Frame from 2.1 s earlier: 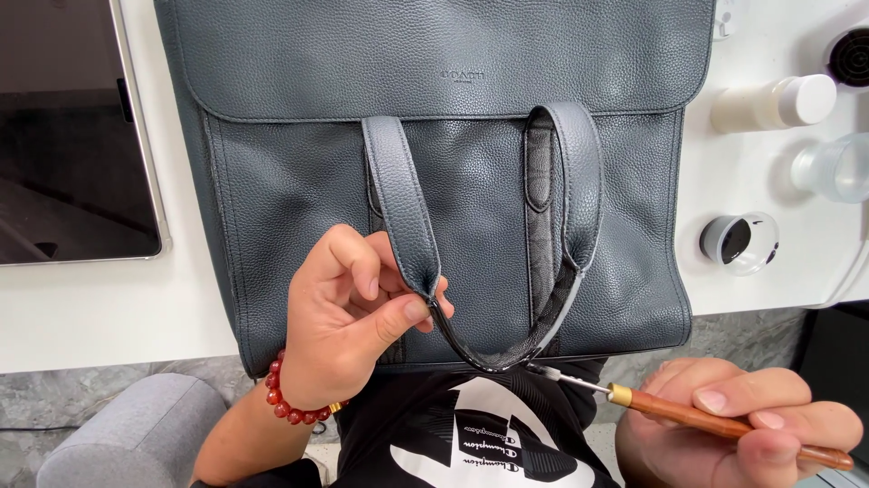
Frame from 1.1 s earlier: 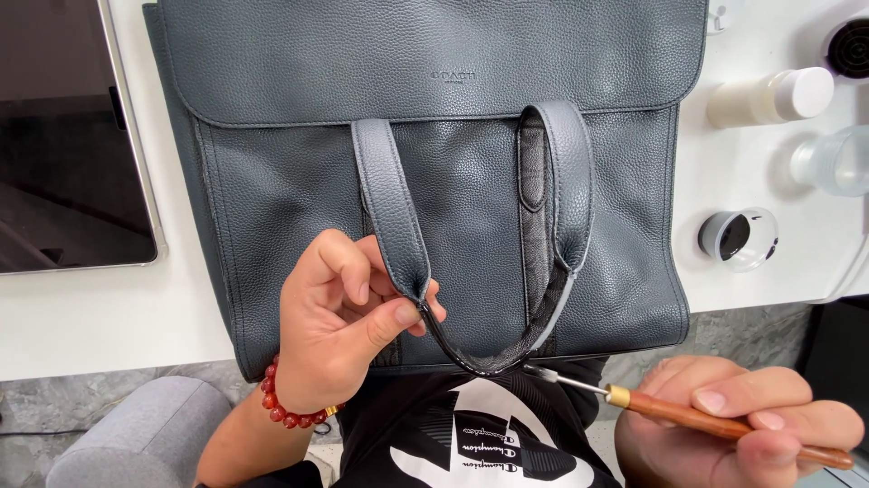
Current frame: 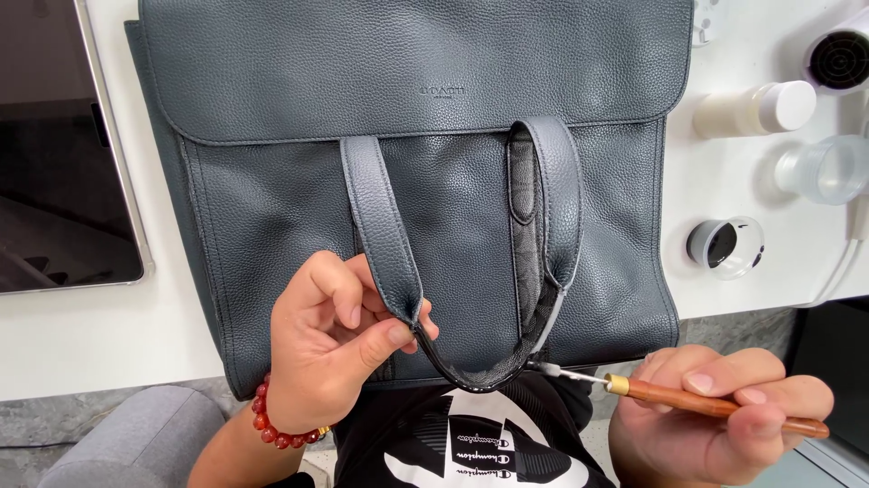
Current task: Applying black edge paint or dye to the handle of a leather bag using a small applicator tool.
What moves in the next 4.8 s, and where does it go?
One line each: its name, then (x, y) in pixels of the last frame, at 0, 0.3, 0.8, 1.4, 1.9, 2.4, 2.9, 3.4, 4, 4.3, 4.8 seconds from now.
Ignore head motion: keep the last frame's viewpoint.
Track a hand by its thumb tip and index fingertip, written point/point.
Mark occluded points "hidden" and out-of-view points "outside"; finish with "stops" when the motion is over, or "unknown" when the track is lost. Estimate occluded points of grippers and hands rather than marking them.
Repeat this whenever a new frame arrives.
wooden-handled edge paint applicator: (675, 397) (681, 386) (682, 396) (691, 375) (679, 403) (688, 390) (683, 401) (688, 403) (702, 382) (710, 393) (701, 422)
blue-gray leather bag handle: (474, 382) (476, 383) (476, 384) (475, 385) (476, 383) (477, 385) (478, 385) (479, 387) (474, 385) (472, 374) (467, 352)
left hand: (402, 321)/(355, 313) (402, 321)/(355, 313) (403, 322)/(354, 313) (400, 323)/(355, 315) (402, 320)/(356, 312) (403, 321)/(358, 313) (404, 321)/(356, 312) (403, 321)/(358, 316) (399, 323)/(354, 314) (401, 334)/(354, 330) (416, 335)/(366, 337)
right hand: (769, 406)/(750, 395) (773, 392)/(746, 388) (778, 408)/(757, 395) (792, 392)/(765, 381) (776, 413)/(762, 397) (788, 399)/(754, 390) (780, 409)/(769, 394) (785, 409)/(766, 397) (803, 393)/(778, 379) (809, 403)/(787, 395) (766, 426)/(749, 404)

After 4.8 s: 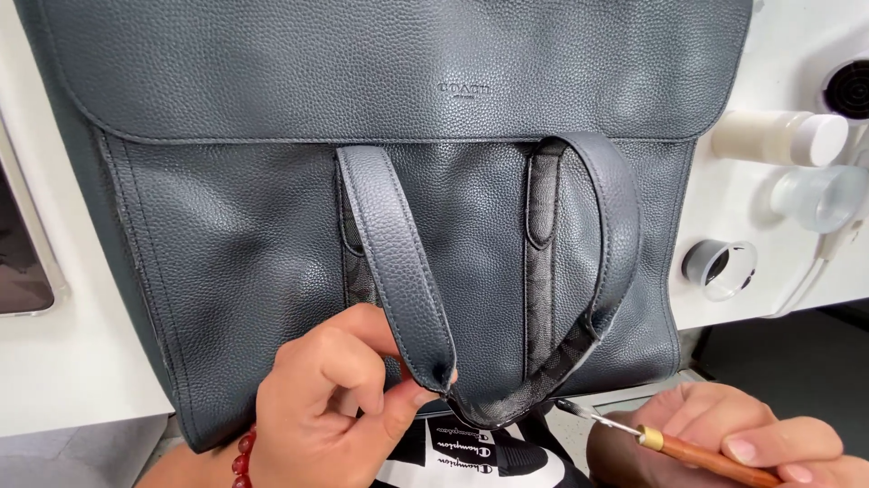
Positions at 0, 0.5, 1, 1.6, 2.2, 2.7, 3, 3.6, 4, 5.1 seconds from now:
wooden-handled edge paint applicator: (709, 461) (715, 451) (715, 453) (707, 444) (704, 451) (711, 455) (708, 448) (717, 443) (726, 422) (862, 334)
blue-gray leather bag handle: (493, 415) (494, 413) (491, 417) (485, 424) (485, 432) (489, 433) (488, 432) (489, 435) (490, 438) (455, 412)
left hand: (428, 385)/(370, 395) (426, 381)/(371, 395) (424, 384)/(365, 400) (419, 390)/(359, 404) (420, 390)/(361, 406) (423, 392)/(363, 403) (422, 390)/(363, 403) (420, 393)/(365, 406) (414, 395)/(358, 408) (386, 354)/(337, 370)
right hand: (781, 477)/(758, 446) (796, 474)/(776, 450) outside/(755, 435) (819, 474)/(787, 443) (820, 481)/(788, 450) outside/(796, 458) (820, 475)/(790, 453) (831, 470)/(797, 446) (847, 451)/(804, 423) outside

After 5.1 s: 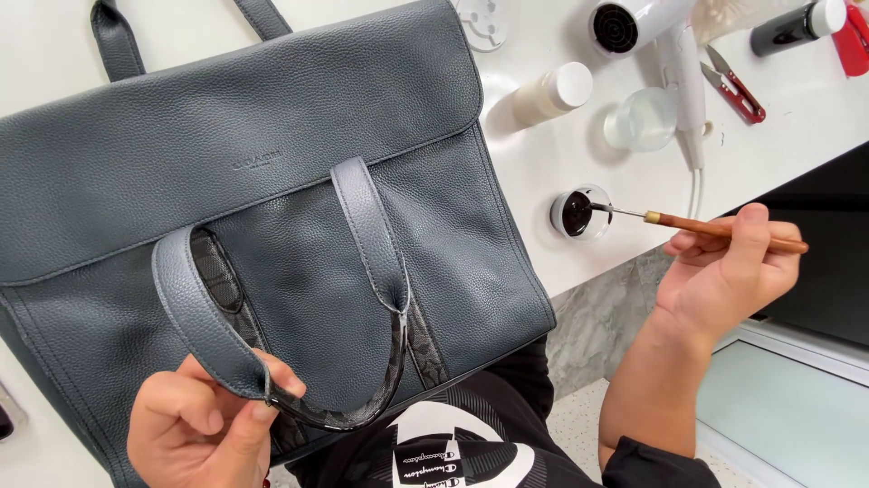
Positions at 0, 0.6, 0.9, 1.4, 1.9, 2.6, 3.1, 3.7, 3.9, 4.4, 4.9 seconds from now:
wooden-handled edge paint applicator: (697, 226) (657, 303) (576, 343) (569, 347) (568, 334) (566, 335) (582, 325) (570, 322) stops
blue-gray leather bag handle: (344, 422) (356, 420) (361, 420) (361, 423) (361, 426) (363, 437) (362, 441) (356, 443) (358, 441) (353, 442) (349, 443)
left hand: (262, 392)/(216, 418) (273, 394)/(220, 413) (275, 396)/(227, 415) (278, 400)/(234, 416) (277, 401)/(231, 419) (271, 402)/(215, 419) (265, 409)/(214, 425) stops
right hand: (759, 208)/(738, 240) (729, 292)/(688, 302) (646, 330)/(631, 328) (634, 328)/(621, 329) (631, 316)/(620, 317) (628, 312)/(618, 310) (659, 308)/(630, 315) (635, 304)/(618, 301) (645, 307)/(619, 306) (643, 307)/(627, 303) (639, 300)/(627, 301)

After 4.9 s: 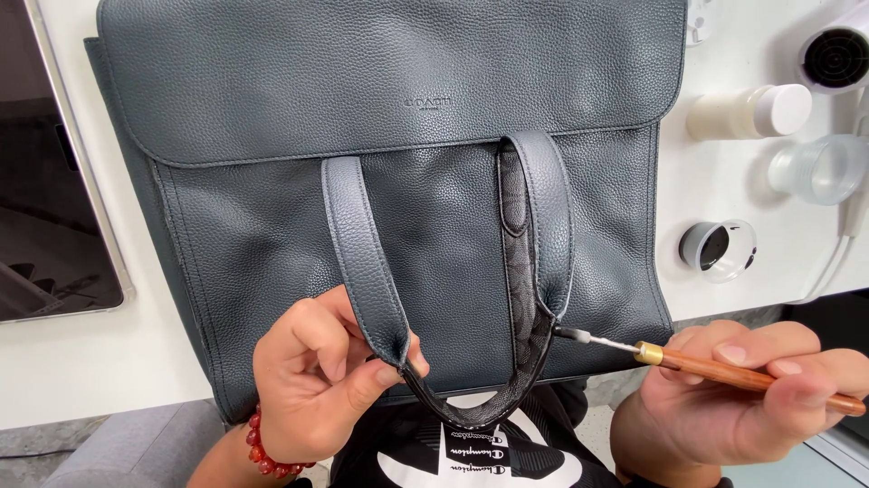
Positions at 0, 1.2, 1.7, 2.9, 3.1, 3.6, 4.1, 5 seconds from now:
wooden-handled edge paint applicator: (707, 367) (711, 363) (693, 388) (663, 456) (659, 453) (675, 437) stops
blue-gray leather bag handle: (468, 420) (465, 439) (474, 434) (500, 432) (502, 431) (501, 432) stops
left hand: (391, 361)/(340, 364) (375, 364)/(324, 353) (383, 353)/(328, 350) (385, 352)/(339, 351) stops
right hand: (814, 373)/(786, 368) (826, 398)/(777, 366) (793, 435)/(768, 397) outside/(741, 461) (740, 480)/(740, 459) (766, 486)/(752, 444) (761, 484)/(750, 448) (773, 487)/(753, 444)

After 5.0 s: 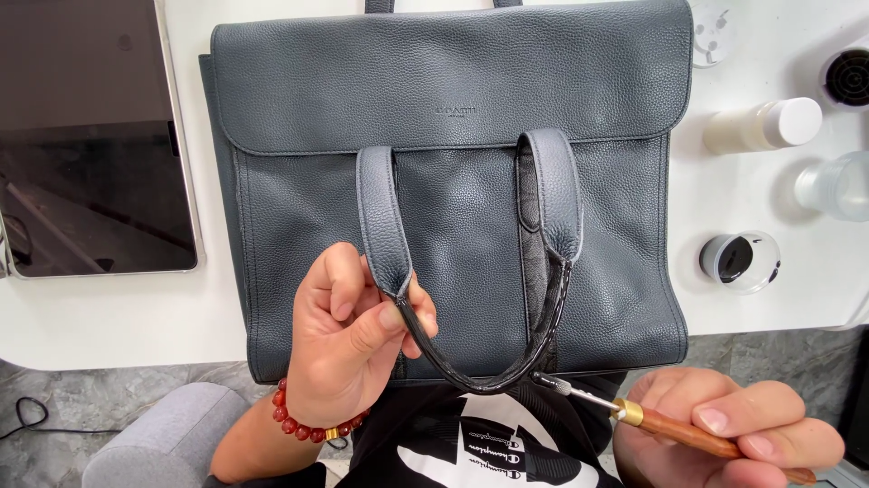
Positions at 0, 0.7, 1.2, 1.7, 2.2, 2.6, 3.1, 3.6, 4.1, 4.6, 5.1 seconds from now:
wooden-handled edge paint applicator: (671, 428) (675, 423) (670, 425) (676, 423) (686, 405) (682, 400) (700, 396) (691, 393) (692, 392) (697, 377) (699, 385)
blue-gray leather bag handle: (479, 386) (472, 387) (473, 390) (471, 395) (471, 396) (470, 396) (473, 390) (470, 389) (470, 395) (472, 399) (470, 404)
left hand: (388, 304)/(351, 306) (385, 308)/(348, 309) (387, 312)/(346, 314) (385, 313)/(344, 315) (383, 316)/(343, 316) (383, 317)/(343, 318) (390, 320)/(346, 325) (386, 318)/(342, 328) (389, 325)/(345, 331) (390, 329)/(343, 335) (388, 331)/(342, 339)
right hand: (771, 482)/(751, 439) (779, 473)/(755, 431) (777, 474)/(753, 435) (780, 474)/(760, 435) (786, 452)/(771, 422) (776, 445)/(764, 414) (810, 427)/(781, 403) (797, 418)/(766, 393) (798, 416)/(775, 392) (800, 395)/(770, 386) (807, 405)/(773, 394)

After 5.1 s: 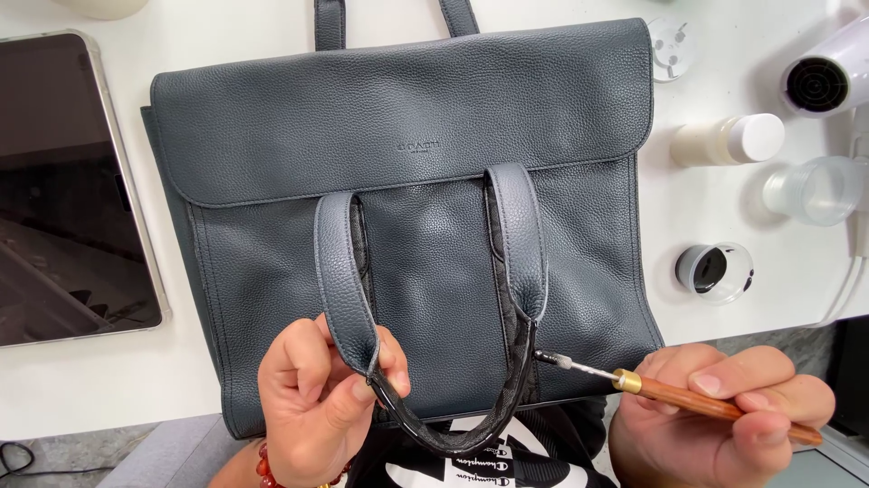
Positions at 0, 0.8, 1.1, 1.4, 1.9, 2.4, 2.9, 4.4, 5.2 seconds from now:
wooden-handled edge paint applicator: (676, 396) (677, 386) (724, 386) (820, 374) (802, 472) outside outside outside outside
blue-gray leather bag handle: (454, 445) (450, 447) (460, 444) (460, 433) (450, 415) (444, 409) (443, 405) (450, 408) (448, 409)
left hand: (364, 378)/(316, 388) (365, 384)/(318, 392) (372, 381)/(325, 387) (389, 383)/(340, 396) (414, 386)/(357, 408) (414, 373)/(353, 406) (415, 368)/(354, 401) (417, 375)/(353, 404) (415, 381)/(351, 406)
right hand: (778, 414)/(746, 401) (776, 410)/(760, 389) (831, 423)/(801, 394) outside outside/(859, 472) outside outside outside outside

